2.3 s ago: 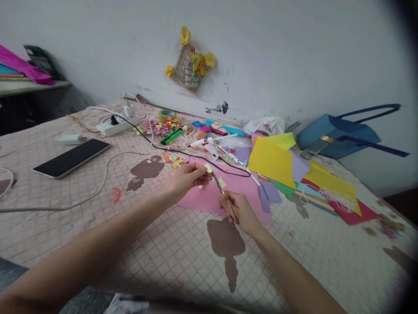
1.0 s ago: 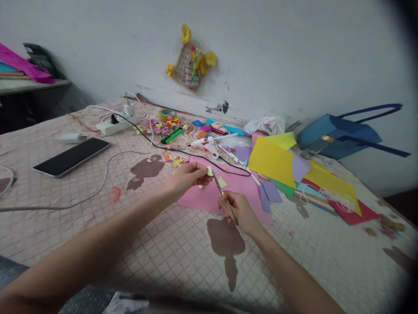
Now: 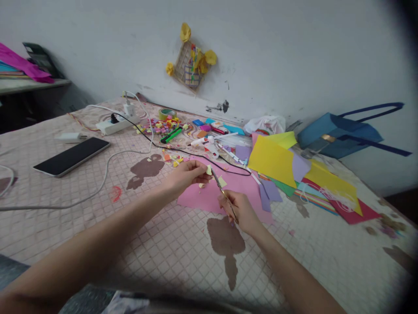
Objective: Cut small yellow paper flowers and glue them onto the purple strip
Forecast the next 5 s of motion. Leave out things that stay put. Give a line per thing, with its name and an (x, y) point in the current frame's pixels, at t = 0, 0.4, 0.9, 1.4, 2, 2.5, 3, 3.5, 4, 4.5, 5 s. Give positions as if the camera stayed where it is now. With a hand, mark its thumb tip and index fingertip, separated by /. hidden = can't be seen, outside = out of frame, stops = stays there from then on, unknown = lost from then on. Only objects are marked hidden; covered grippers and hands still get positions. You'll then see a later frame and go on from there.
gold-handled scissors: (223, 191) (222, 191) (223, 191) (223, 191) (224, 190) (232, 182) (232, 182) (223, 190) stops
pale yellow paper flower: (209, 170) (209, 172) (209, 172) (208, 171) (205, 172) (215, 189) (218, 193) (211, 171) stops
left hand: (210, 169)/(206, 172) (210, 170)/(207, 174) (210, 170)/(207, 174) (210, 169)/(207, 174) (209, 168)/(206, 174) (219, 186)/(214, 190) (222, 193)/(216, 195) (212, 172)/(208, 174) stops
right hand: (217, 195)/(222, 208) (218, 196)/(222, 209) (218, 196)/(223, 208) (218, 196)/(223, 208) (220, 192)/(222, 206) (220, 193)/(219, 194) (223, 190)/(224, 197) (220, 193)/(219, 206) (220, 197)/(222, 210) stops

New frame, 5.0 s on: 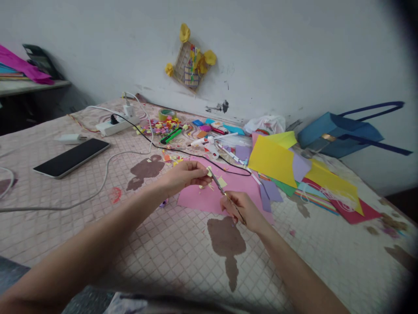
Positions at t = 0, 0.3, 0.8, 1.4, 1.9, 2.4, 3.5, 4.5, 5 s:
gold-handled scissors: (223, 193) (223, 193) (224, 192) (224, 193) (224, 193) (224, 192) (224, 192) (225, 191) (235, 181)
pale yellow paper flower: (209, 172) (209, 172) (209, 171) (209, 171) (210, 170) (210, 170) (210, 169) (210, 169) (215, 178)
left hand: (210, 172)/(206, 174) (209, 172)/(206, 174) (209, 171)/(207, 174) (210, 172)/(207, 174) (211, 171)/(207, 175) (212, 171)/(208, 174) (212, 172)/(208, 175) (212, 172)/(209, 175) (216, 181)/(212, 182)
right hand: (219, 198)/(224, 211) (219, 198)/(225, 211) (220, 197)/(225, 210) (219, 197)/(227, 211) (220, 196)/(226, 210) (220, 197)/(225, 209) (219, 195)/(225, 209) (219, 196)/(225, 209) (231, 184)/(225, 197)

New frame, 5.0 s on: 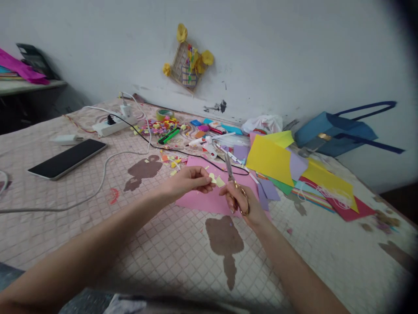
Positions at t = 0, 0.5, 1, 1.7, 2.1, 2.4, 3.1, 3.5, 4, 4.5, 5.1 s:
pale yellow paper flower: (212, 178) (216, 190) (217, 192) (199, 179) (199, 179) (205, 189) (207, 193) (207, 189) (207, 191) (205, 200) (197, 195)
left hand: (214, 180)/(210, 182) (219, 192)/(215, 194) (219, 191)/(215, 194) (201, 178)/(196, 181) (199, 178)/(195, 182) (206, 189)/(202, 193) (207, 193)/(205, 194) (208, 190)/(204, 194) (207, 184)/(204, 193) (205, 199)/(205, 198) (193, 195)/(195, 199)
right hand: (228, 184)/(222, 197) (222, 192)/(221, 196) (220, 195)/(220, 198) (240, 189)/(243, 189) (232, 183)/(227, 182) (209, 194)/(207, 195) (208, 196)/(211, 202) (210, 191)/(212, 199) (211, 193)/(210, 200) (211, 192)/(210, 200) (203, 182)/(198, 184)

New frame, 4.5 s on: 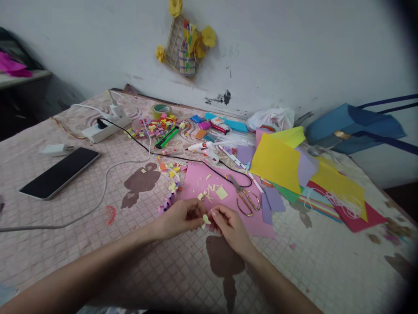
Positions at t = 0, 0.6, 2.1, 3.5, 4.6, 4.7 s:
pale yellow paper flower: (206, 221) (197, 212) (194, 209) stops
pale yellow paper flower: (200, 196) (200, 196) (200, 196) (192, 190) stops
left hand: (206, 221)/(205, 218) (193, 213)/(195, 216) (188, 192)/(191, 194) (181, 183)/(184, 185) (194, 189)/(192, 188) (193, 189)/(192, 189)
right hand: (212, 211)/(210, 219) (203, 195)/(199, 197) (209, 186)/(204, 186) (196, 192)/(192, 193) (196, 186)/(196, 189) (196, 187)/(197, 189)

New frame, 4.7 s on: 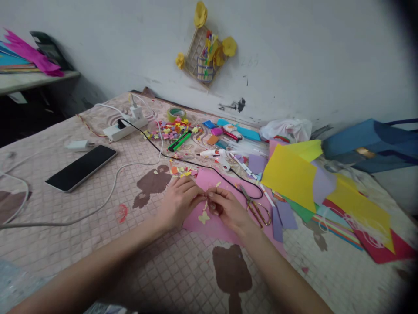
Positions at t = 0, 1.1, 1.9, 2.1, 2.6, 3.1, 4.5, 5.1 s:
pale yellow paper flower: (205, 194) (205, 197) (208, 191) (207, 190) (204, 191) (180, 173) (180, 179) (177, 188)
white hot glue gun: (213, 154) (213, 154) (213, 154) (213, 154) (213, 154) (213, 154) (225, 180) (221, 184)
left hand: (205, 197)/(204, 196) (204, 200)/(201, 201) (203, 191)/(205, 194) (203, 191)/(204, 191) (202, 193)/(202, 192) (179, 176)/(176, 179) (175, 187)/(176, 187) (173, 190)/(175, 190)
right hand: (208, 195)/(208, 197) (213, 197)/(207, 196) (209, 193)/(210, 197) (210, 193)/(210, 198) (207, 196)/(208, 201) (223, 167)/(228, 158) (226, 192)/(223, 188) (221, 196)/(221, 193)

